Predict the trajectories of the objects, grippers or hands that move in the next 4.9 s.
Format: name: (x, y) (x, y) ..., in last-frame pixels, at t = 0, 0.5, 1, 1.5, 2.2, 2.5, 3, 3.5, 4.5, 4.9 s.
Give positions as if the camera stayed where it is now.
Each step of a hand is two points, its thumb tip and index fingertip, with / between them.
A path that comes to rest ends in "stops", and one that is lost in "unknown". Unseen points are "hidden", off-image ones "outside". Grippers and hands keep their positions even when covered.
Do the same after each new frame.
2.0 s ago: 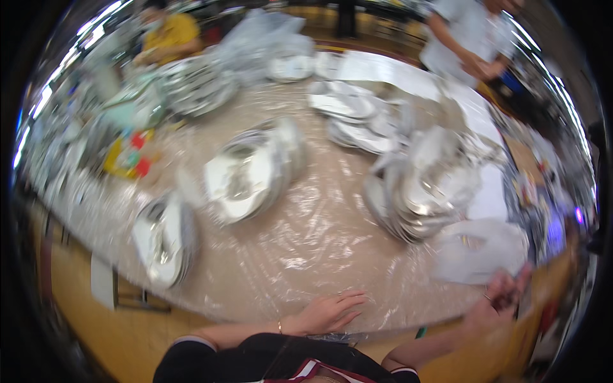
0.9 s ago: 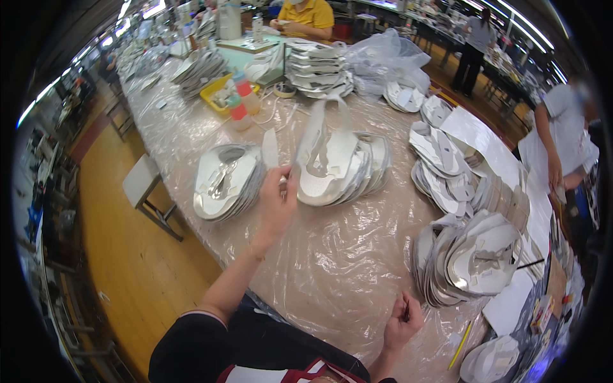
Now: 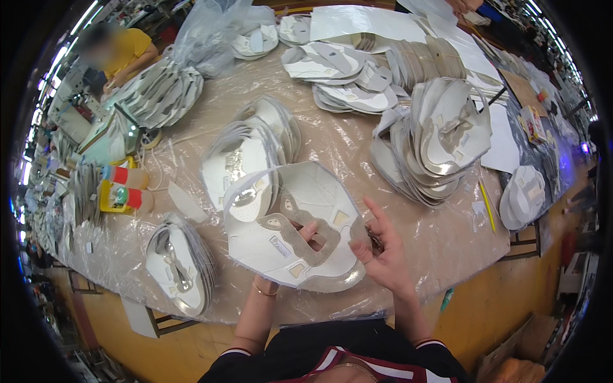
white and gold flat shoe upper: (297, 228) (295, 241) (297, 247) (301, 251) (307, 256) (314, 253) (339, 261) (343, 262) (341, 263) (336, 259)
red and black thread snips: (374, 239) (377, 227) (387, 233) (375, 242) (380, 236) (386, 229) (380, 238) (390, 238) (370, 256) (351, 244)
left hand: (311, 232)/(303, 227) (313, 239)/(312, 239) (316, 242)/(316, 241) (317, 246)/(319, 239) (330, 252)/(328, 254) (335, 251)/(331, 246) (286, 241)/(284, 233) (351, 248)/(347, 240) (348, 242)/(342, 240) (341, 234)/(335, 234)
right hand: (350, 243)/(359, 205) (376, 235)/(376, 216) (382, 238)/(377, 221) (376, 244)/(366, 230) (377, 238)/(374, 225) (383, 234)/(388, 216) (370, 239)/(371, 231) (380, 239)/(382, 223) (370, 263)/(369, 250) (354, 253)/(355, 238)

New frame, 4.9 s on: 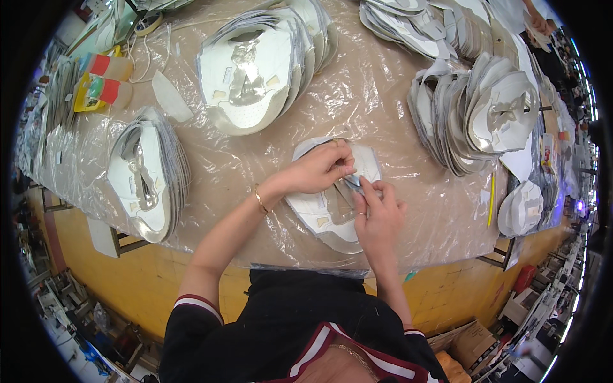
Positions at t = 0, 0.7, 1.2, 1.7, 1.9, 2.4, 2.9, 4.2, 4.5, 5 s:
red and black thread snips: (357, 186) (360, 182) (352, 177) (386, 176) (391, 180) (369, 188) (365, 181) (375, 196) (380, 197) (372, 199)
left hand: (352, 171)/(344, 169) (352, 168)/(344, 167) (352, 165)/(343, 166) (321, 165)/(318, 159) (342, 175)/(333, 160) (342, 173)/(336, 173) (356, 192)/(350, 178) (348, 203)/(358, 189) stops
right hand: (358, 196)/(364, 180) (357, 193)/(360, 179) (355, 185)/(356, 172) (379, 181)/(389, 165) (378, 179)/(391, 162) (363, 199)/(374, 179) (363, 194)/(369, 179) (377, 209)/(382, 193) (379, 210)/(385, 195) (373, 210)/(378, 196)

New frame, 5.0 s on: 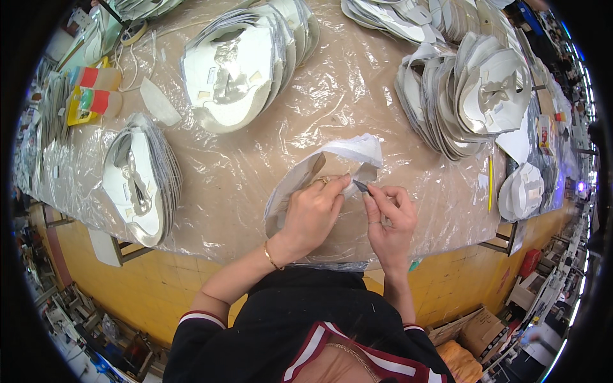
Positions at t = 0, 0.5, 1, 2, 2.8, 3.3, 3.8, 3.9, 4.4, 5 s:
red and black thread snips: (364, 189) (406, 189) (395, 185) (396, 194) (397, 189) (398, 190) (397, 179) (403, 187) (409, 194) (387, 201)
left hand: (338, 193)/(346, 179) (340, 181)/(338, 169) (340, 188)/(341, 174) (342, 185)/(341, 173) (339, 187)/(337, 173) (339, 188)/(337, 174) (336, 176)/(328, 168) (330, 170)/(322, 163) (324, 165)/(316, 159) (329, 168)/(321, 162)
right hand: (366, 200)/(371, 185) (394, 194)/(404, 176) (394, 193)/(397, 173) (390, 201)/(399, 187) (394, 200)/(403, 186) (393, 199)/(404, 184) (409, 182)/(389, 170) (412, 186)/(395, 172) (405, 187)/(391, 196) (383, 204)/(384, 190)

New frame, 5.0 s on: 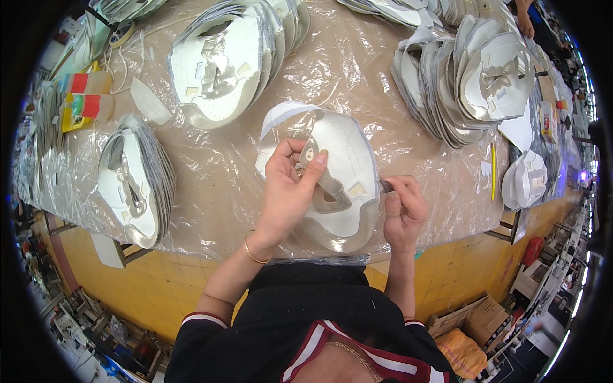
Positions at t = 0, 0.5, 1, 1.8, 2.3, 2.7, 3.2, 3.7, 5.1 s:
white and gold flat shoe upper: (324, 176) (323, 170) (380, 127) (354, 232) (400, 226) (384, 177) stops
red and black thread snips: (387, 187) (397, 191) (428, 191) (394, 193) (393, 367) (409, 375) (421, 380) (427, 382) (456, 310)
white sneaker uppers with tan trim: hidden hidden hidden hidden (466, 381) (466, 381) (466, 381) (466, 381) (457, 293)
left hand: (324, 154)/(317, 148) (331, 155)/(324, 146) (360, 210)/(332, 159) (326, 203)/(333, 187) (329, 157)/(333, 137) (320, 114)/(320, 94) (316, 98)/(313, 78) (353, 103)/(350, 82) (418, 218)/(415, 212)
right hand: (383, 191)/(384, 176) (380, 187)/(384, 169) (412, 178)/(410, 177) (383, 209)/(396, 172) outside/(360, 375) outside outside (425, 382)/(429, 375) (461, 307)/(462, 291)

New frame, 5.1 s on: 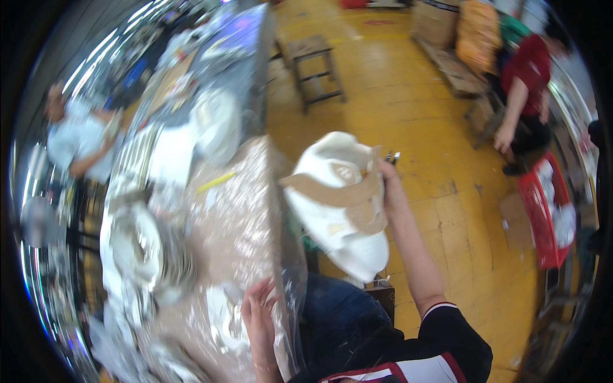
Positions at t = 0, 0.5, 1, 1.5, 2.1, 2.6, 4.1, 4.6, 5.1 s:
red and black thread snips: (392, 160) (215, 289) (210, 350) (173, 346) outside hidden outside outside outside
white sneaker uppers with tan trim: (340, 204) (209, 346) outside outside outside hidden hidden outside outside
curved tan strip: (335, 194) (208, 342) outside outside outside outside outside stops
left hand: (246, 301)/(259, 285) (213, 358)/(214, 335) outside/(216, 370) outside/(226, 380) outside outside outside outside outside
right hand: (381, 158)/(363, 160) (208, 309)/(199, 277) (219, 362)/(201, 363) (174, 359)/(177, 353) outside outside outside outside outside

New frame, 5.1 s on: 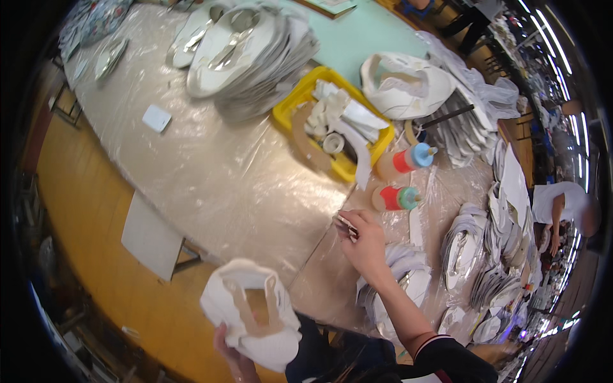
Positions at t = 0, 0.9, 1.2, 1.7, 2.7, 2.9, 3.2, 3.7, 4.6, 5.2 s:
red and black thread snips: (347, 227) (353, 269) (358, 281) (359, 285) (343, 247) (354, 242) (346, 279) (329, 291) (320, 275) (306, 295)
white sneaker uppers with tan trim: (252, 314) (286, 301) (285, 301) (305, 330) (285, 294) (291, 290) (273, 299) (280, 297) (287, 281) (281, 286)
left hand: (215, 318)/(225, 299) (251, 318)/(257, 297) (257, 322)/(254, 300) (280, 345)/(278, 343) (255, 318)/(260, 300) (263, 317)/(268, 298) (270, 312)/(277, 297) (272, 309)/(282, 296) (272, 281)/(261, 268) (285, 296)/(280, 292)
right hand: (341, 228)/(343, 206) (328, 280)/(326, 254) (335, 292)/(330, 270) (339, 291)/(340, 290) (337, 260)/(328, 245) (342, 257)/(332, 237) (323, 283)/(322, 270) (309, 289)/(312, 287) (304, 277)/(307, 277) (297, 299)/(290, 288)

